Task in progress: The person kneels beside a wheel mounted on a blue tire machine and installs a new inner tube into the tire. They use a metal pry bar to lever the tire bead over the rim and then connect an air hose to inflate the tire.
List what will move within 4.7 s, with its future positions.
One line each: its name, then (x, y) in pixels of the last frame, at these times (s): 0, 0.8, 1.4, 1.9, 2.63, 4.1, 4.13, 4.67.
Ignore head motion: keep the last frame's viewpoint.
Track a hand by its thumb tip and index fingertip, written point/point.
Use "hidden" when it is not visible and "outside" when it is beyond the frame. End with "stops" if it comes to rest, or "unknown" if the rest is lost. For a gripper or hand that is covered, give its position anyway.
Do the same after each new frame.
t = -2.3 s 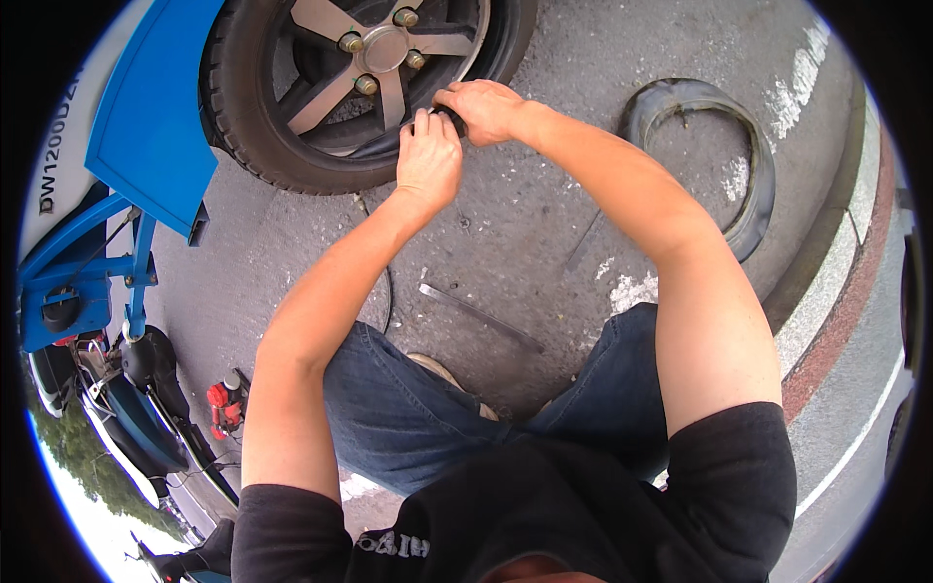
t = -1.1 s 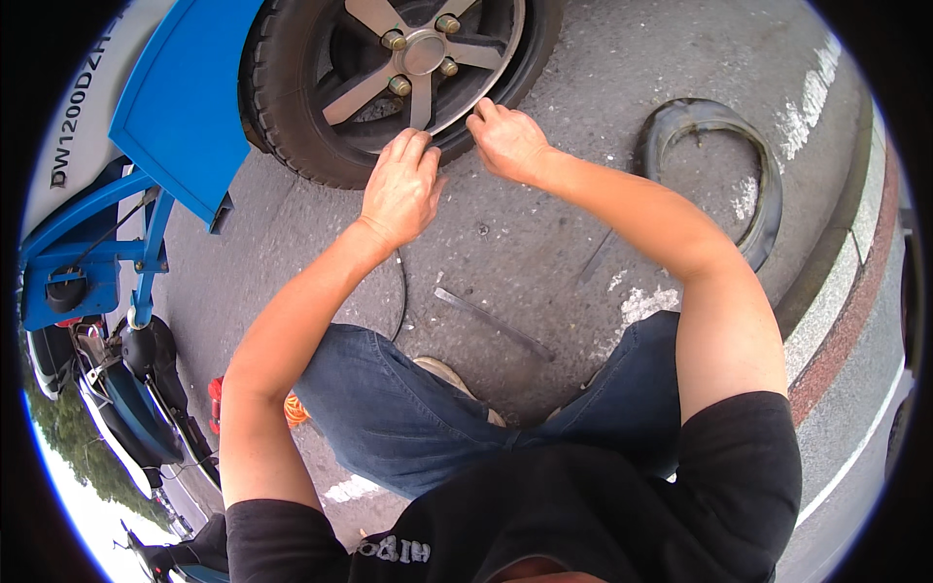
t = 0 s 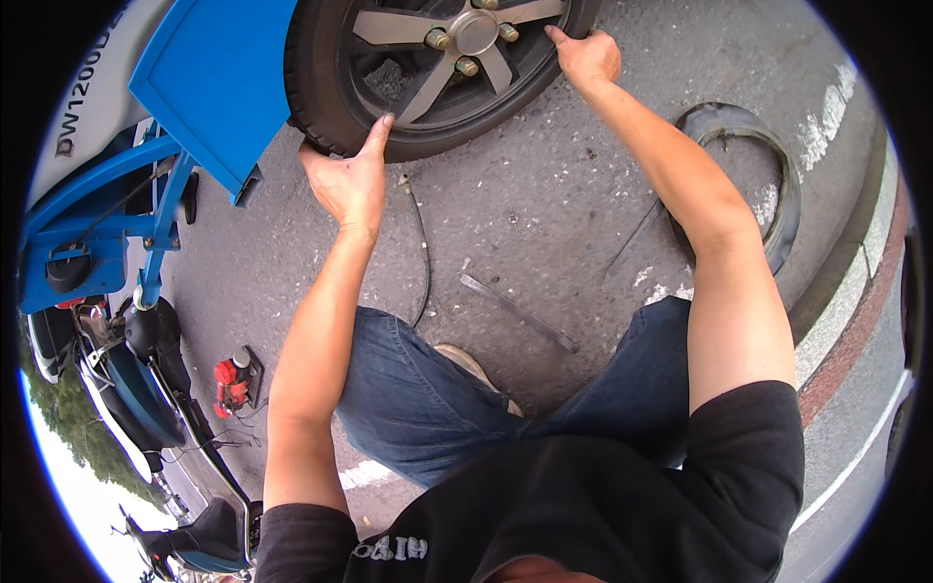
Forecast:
five-spoke wheel with black tire: (459, 47) (470, 57) (466, 39) (467, 37) (465, 33) (483, 29) (484, 31) (446, 55)
left hand: (389, 121)/(332, 138) (376, 120)/(305, 111) (357, 111)/(294, 95) (346, 103)/(301, 92) (315, 111)/(305, 107) (296, 54)/(268, 75) (297, 57)/(268, 79) (318, 75)/(265, 93)
right hand: (546, 30)/(576, 40) (529, 56)/(546, 69) (494, 109)/(517, 129) (366, 147)/(388, 83) (325, 102)/(351, 80) outside outside outside

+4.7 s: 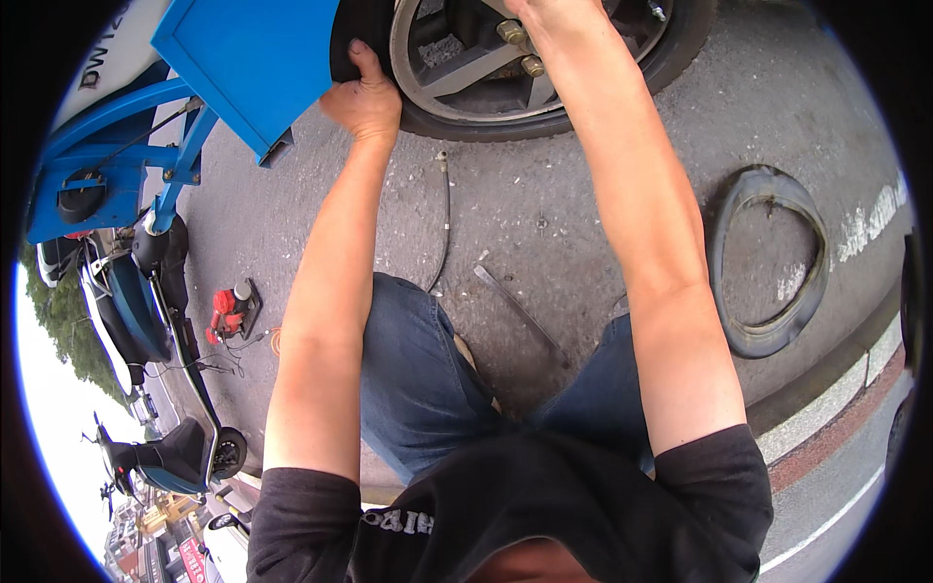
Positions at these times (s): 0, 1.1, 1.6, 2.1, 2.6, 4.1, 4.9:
five-spoke wheel with black tire: (518, 51) (514, 97) (497, 128) (524, 80) (530, 70) (530, 34) (526, 35)
flat metal pry bar: (520, 313) (520, 313) (522, 312) (526, 318) (526, 292) (567, 140) (519, 217)
left hand: (374, 41)/(315, 45) (347, 26)/(320, 32) (357, 15)/(315, 29) (358, 23)/(320, 37) (362, 28)/(328, 43) (386, 23)/(348, 27) (413, 22)/(370, 28)

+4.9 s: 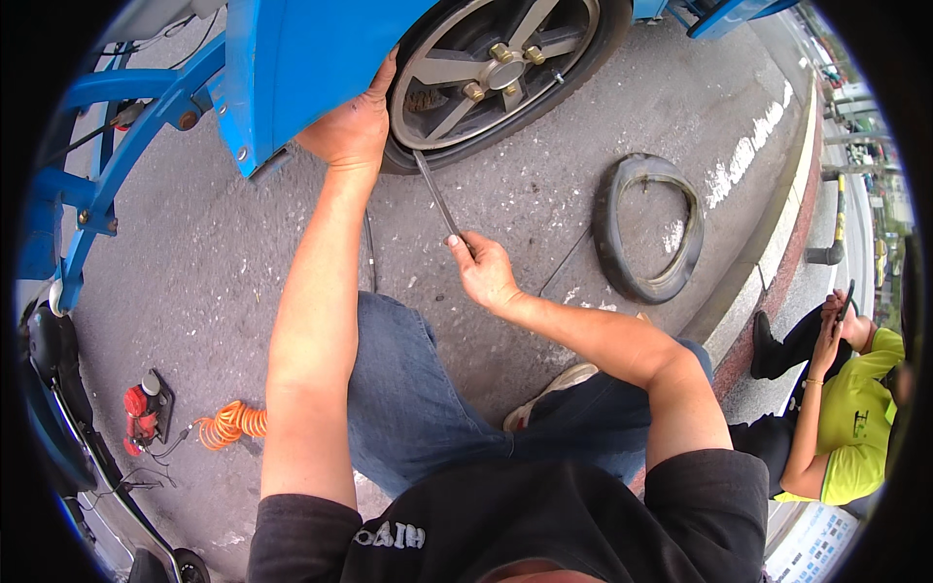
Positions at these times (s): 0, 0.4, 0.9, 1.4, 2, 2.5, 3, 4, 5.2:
flat metal pry bar: (456, 233) (416, 235) (377, 203) (425, 186) (504, 98) (484, 198) (405, 240) (408, 200) hidden
left hand: (404, 47)/(346, 48) (379, 110)/(335, 100) (398, 70)/(351, 50) (387, 72)/(350, 45) (387, 72)/(352, 44) (384, 78)/(346, 50) (381, 79)/(339, 55) (382, 105)/(339, 75) (408, 176)/(358, 154)
right hand: (450, 238)/(454, 250) (407, 235)/(404, 245) (364, 211)/(334, 230) (416, 199)/(411, 209) (495, 105)/(501, 102) (477, 202)/(458, 202) (399, 245)/(395, 238) (391, 197)/(392, 222) (511, 139)/(510, 112)

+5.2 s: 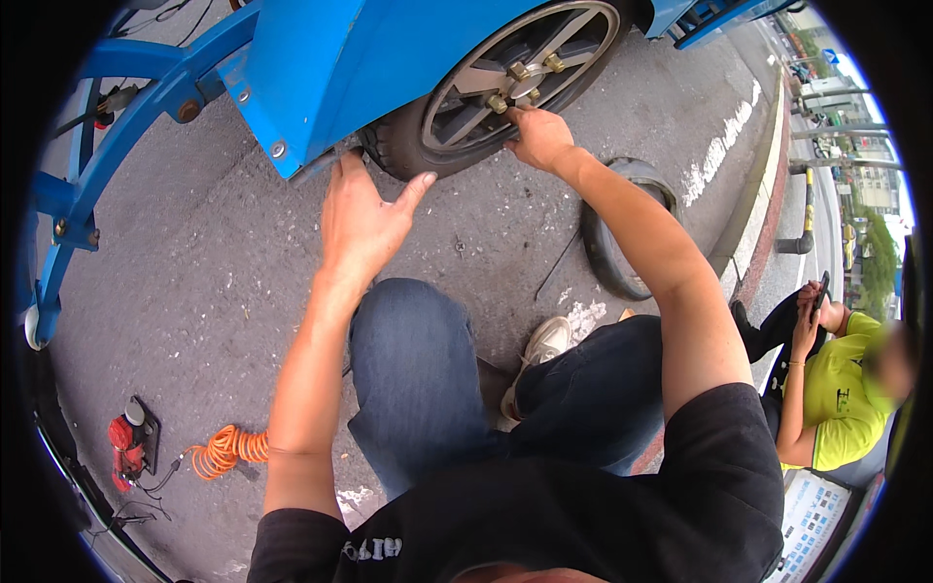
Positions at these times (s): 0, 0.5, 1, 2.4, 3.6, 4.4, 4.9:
five-spoke wheel with black tire: (518, 83) (514, 79) (505, 80) (516, 83) (516, 83) (516, 83) (486, 110)
flat metal pry bar: hidden (452, 342) (452, 342) (452, 342) (452, 342) (471, 351) (483, 356)
small silver valve cap: hidden hidden hidden hidden hidden (541, 190) (517, 244)
left hand: (431, 183)/(372, 159) (489, 170)/(475, 146) (494, 160)/(472, 150) (465, 157)/(458, 159) (476, 151)/(475, 152) (473, 146)/(467, 147) (469, 135)/(459, 161)
right hand: (511, 145)/(510, 119) (501, 151)/(494, 136) (486, 153)/(483, 153) (506, 165)/(493, 151) (517, 156)/(515, 152) (537, 200)/(541, 192) (468, 335)/(472, 320)

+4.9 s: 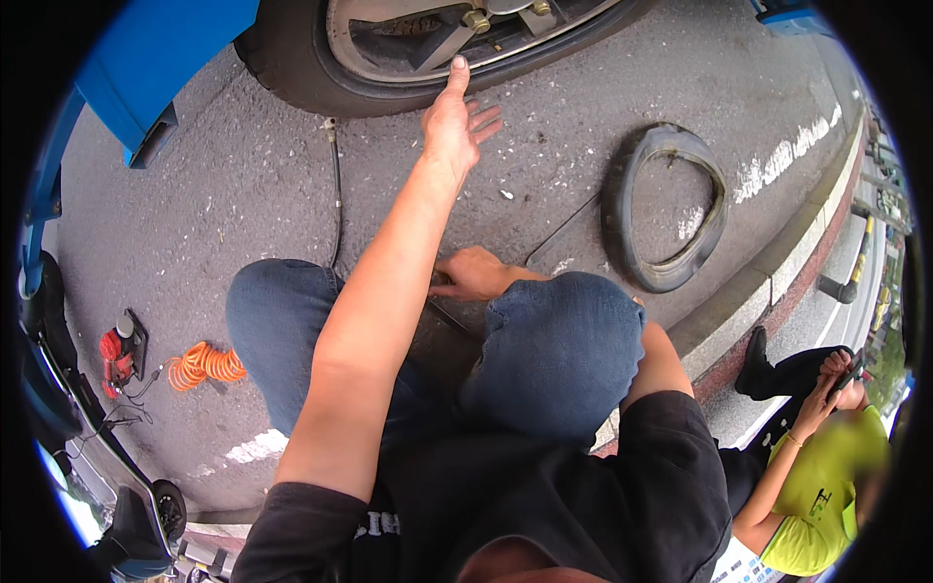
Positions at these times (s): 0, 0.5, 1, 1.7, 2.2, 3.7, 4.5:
five-spoke wheel with black tire: (466, 29) (445, 70) (480, 20) outside outside outside outside
flat metal pry bar: (448, 316) (450, 271) (533, 83) (510, 85) (472, 161) (484, 175) outside
left hand: (458, 60)/(457, 90) (328, 51)/(299, 27) (327, 51)/(296, 8) (321, 49)/(286, 7) (338, 61)/(301, 22) (319, 13)/outside outside
right hand: (441, 288)/(451, 271) (444, 281)/(443, 265) (532, 76)/(533, 91) (491, 83)/(500, 104) (460, 168)/(451, 159) (473, 177)/(482, 168) outside

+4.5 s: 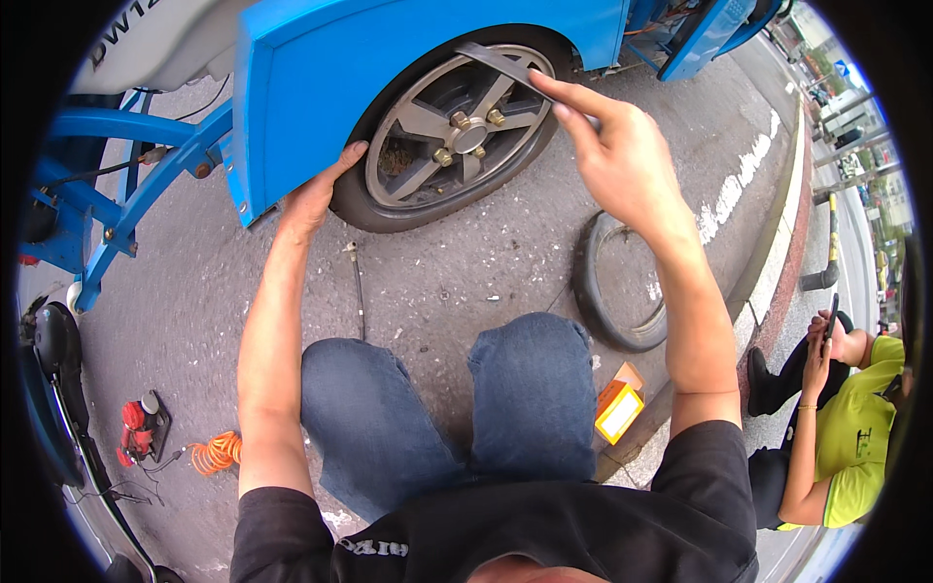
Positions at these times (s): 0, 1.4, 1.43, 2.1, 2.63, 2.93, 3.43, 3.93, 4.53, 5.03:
five-spoke wheel with black tire: (465, 134) (460, 138) (459, 138) (460, 131) (464, 132) (462, 137) (459, 137) (448, 166) (456, 141) (460, 138)
flat metal pry bar: (536, 83) (515, 205) (503, 200) (488, 152) (484, 163) (490, 180) (480, 255) (447, 273) (396, 273) (391, 300)
left hand: (358, 144)/(341, 125) (349, 151)/(321, 123) (350, 153)/(321, 124) (352, 159)/(327, 132) (359, 154)/(336, 126) (358, 154)/(333, 128) (349, 164)/(316, 133) (366, 195)/(346, 167) (349, 167)/(320, 135) (355, 167)/(325, 134)
right hand: (539, 98)/(515, 71) (524, 214)/(511, 196) (509, 209)/(494, 194) (472, 172)/(471, 173) (468, 180)/(468, 181) (489, 191)/(510, 195) (478, 267)/(487, 277) (453, 299)/(453, 300) (405, 315)/(405, 325) (400, 321)/(408, 318)

